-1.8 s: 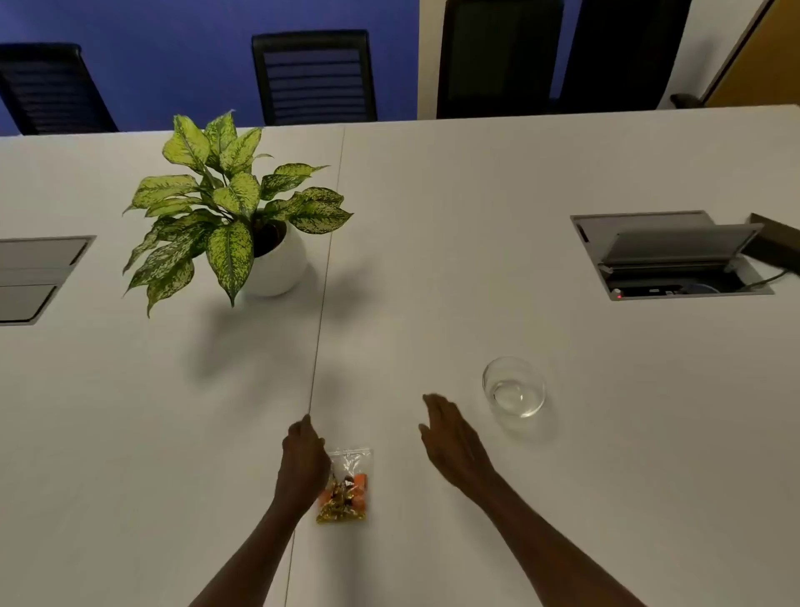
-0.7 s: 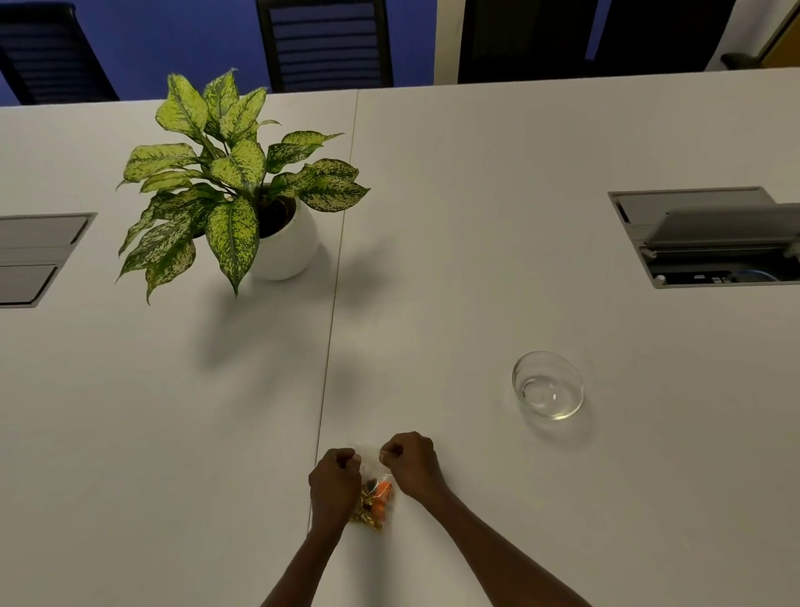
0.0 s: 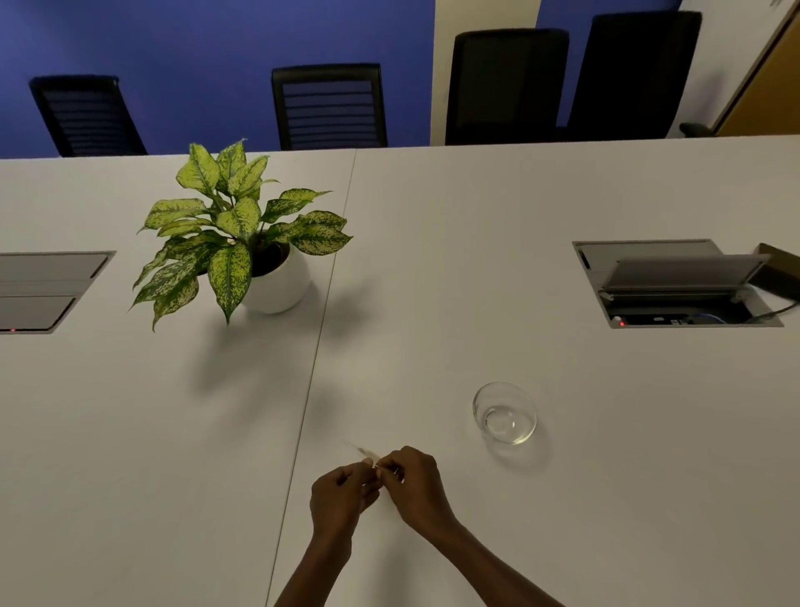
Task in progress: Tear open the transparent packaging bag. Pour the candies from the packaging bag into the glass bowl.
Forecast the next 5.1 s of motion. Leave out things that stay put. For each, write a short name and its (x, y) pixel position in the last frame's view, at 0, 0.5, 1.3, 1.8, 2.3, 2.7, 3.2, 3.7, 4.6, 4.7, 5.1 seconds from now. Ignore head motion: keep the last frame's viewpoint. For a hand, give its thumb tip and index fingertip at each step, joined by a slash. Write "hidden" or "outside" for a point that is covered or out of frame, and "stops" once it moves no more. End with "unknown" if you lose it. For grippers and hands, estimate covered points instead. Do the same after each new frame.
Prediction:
transparent plastic bag: (371, 463) (450, 450) (507, 417) (517, 398) (519, 394) (521, 391) (526, 393) (520, 395) (469, 419) (474, 418) (487, 416)
orange and gold wrapped candies: hidden hidden hidden hidden hidden hidden (524, 392) (514, 398) (465, 432) (471, 432) (470, 424)
left hand: (367, 466)/(378, 471) (443, 460)/(457, 464) (500, 402)/(509, 417) (503, 385)/(521, 396) (504, 380)/(522, 389) (506, 376)/(516, 384) (494, 384)/(501, 390) (494, 383)/(497, 389) (445, 411)/(463, 420) (447, 408)/(466, 416) (453, 411)/(463, 417)
right hand: (382, 466)/(377, 471) (453, 464)/(449, 464) (507, 403)/(500, 412) (514, 391)/(506, 391) (515, 384)/(503, 388) (520, 379)/(516, 384) (536, 381)/(537, 387) (531, 382)/(532, 373) (488, 400)/(482, 399) (495, 400)/(492, 402) (518, 404)/(516, 407)

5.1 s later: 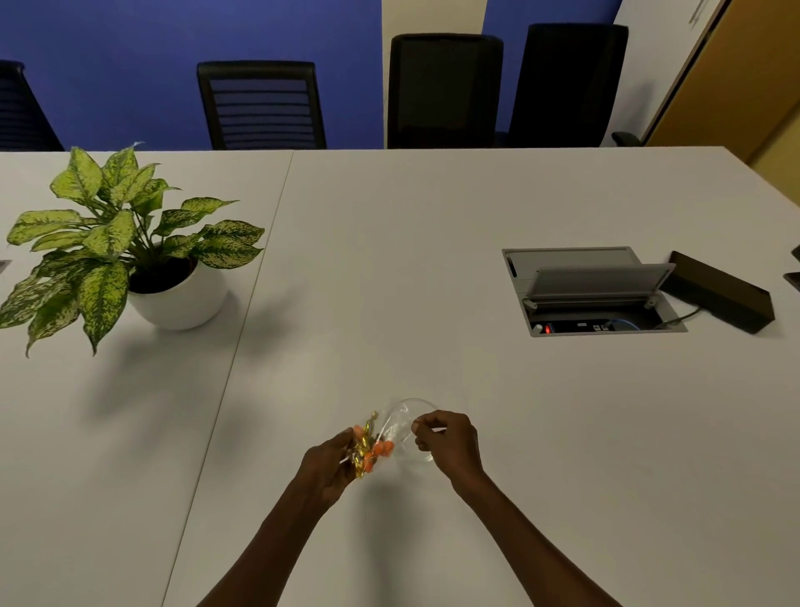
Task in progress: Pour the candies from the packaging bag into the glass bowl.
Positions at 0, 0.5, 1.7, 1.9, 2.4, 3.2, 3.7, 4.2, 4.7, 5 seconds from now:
transparent plastic bag: (385, 441) (393, 444) (410, 437) (410, 436) (412, 429) (420, 399) (416, 387) (412, 376) (408, 369) (403, 361)
orange and gold wrapped candies: (369, 449) (376, 449) (416, 433) stops
left hand: (356, 434)/(366, 439) (367, 435)/(370, 438) (379, 420)/(385, 422) (383, 418)/(387, 420) (379, 398)/(381, 406) (380, 390)/(386, 386) (376, 377)/(381, 375) (390, 413)/(387, 406) (378, 389)/(380, 386) (375, 386)/(378, 383)
right hand: (417, 426)/(416, 429) (428, 439)/(425, 445) (440, 452)/(435, 453) (441, 451)/(436, 452) (441, 437)/(437, 437) (438, 393)/(447, 381) (430, 393)/(430, 390) (439, 392)/(436, 394) (442, 381)/(437, 386) (433, 373)/(436, 364)

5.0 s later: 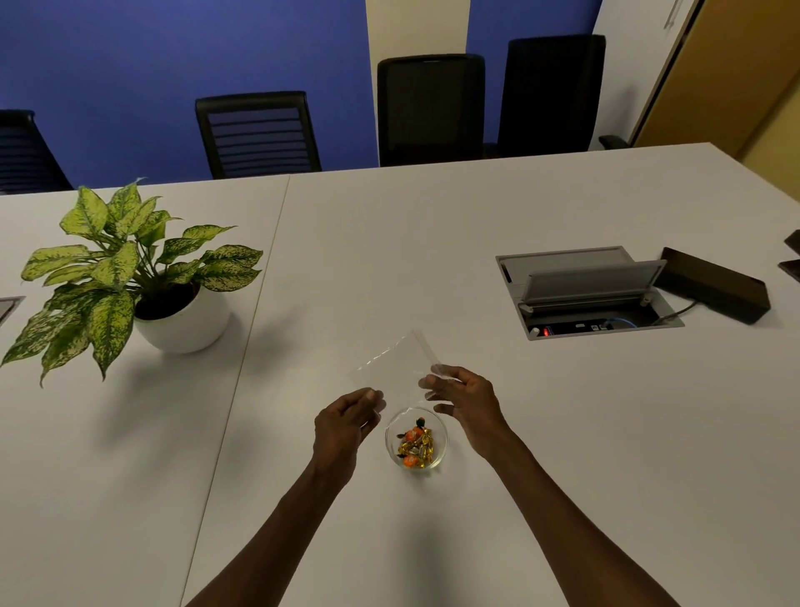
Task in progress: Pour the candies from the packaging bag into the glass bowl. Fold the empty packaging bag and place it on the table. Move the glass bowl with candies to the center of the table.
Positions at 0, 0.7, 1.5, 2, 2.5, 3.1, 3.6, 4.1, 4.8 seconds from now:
transparent plastic bag: (398, 369) (400, 373) (288, 454) (249, 506) (238, 534) (244, 534) (235, 524) stops
left hand: (372, 395)/(376, 392) (360, 381)/(363, 378) (257, 468)/(251, 459) (215, 526)/(216, 515) (199, 547)/(201, 523) (220, 561)/(227, 527) (252, 521)/(254, 497) (346, 457)/(344, 443) (386, 438)/(382, 433)
right hand: (427, 379)/(431, 371) (420, 385)/(422, 375) (316, 458)/(326, 445) (278, 518)/(275, 515) (257, 537)/(261, 509) (265, 555)/(264, 504) (289, 510)/(291, 481) (411, 472)/(410, 454) (457, 440)/(466, 461)

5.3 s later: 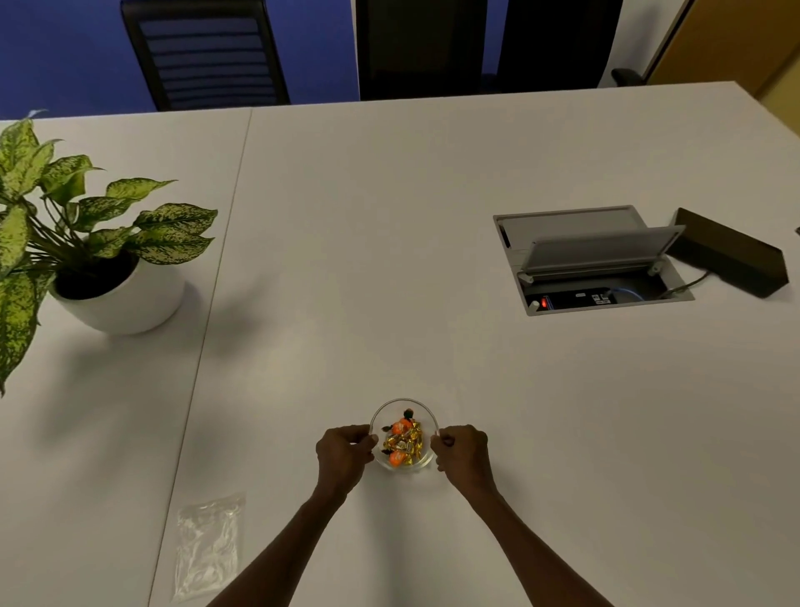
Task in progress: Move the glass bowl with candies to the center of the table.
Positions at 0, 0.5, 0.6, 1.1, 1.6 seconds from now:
orange and gold wrapped candies: (402, 441) (377, 382) (367, 366) (347, 313) (342, 294)
glass bowl: (405, 434) (378, 375) (369, 360) (348, 307) (342, 288)
left hand: (372, 439)/(370, 432) (346, 381)/(341, 373) (336, 365)/(332, 358) (320, 313)/(316, 309) (317, 292)/(313, 290)
right hand: (438, 443)/(446, 461) (410, 378)/(416, 396) (400, 363)/(406, 377) (376, 304)/(385, 318) (369, 284)/(378, 297)

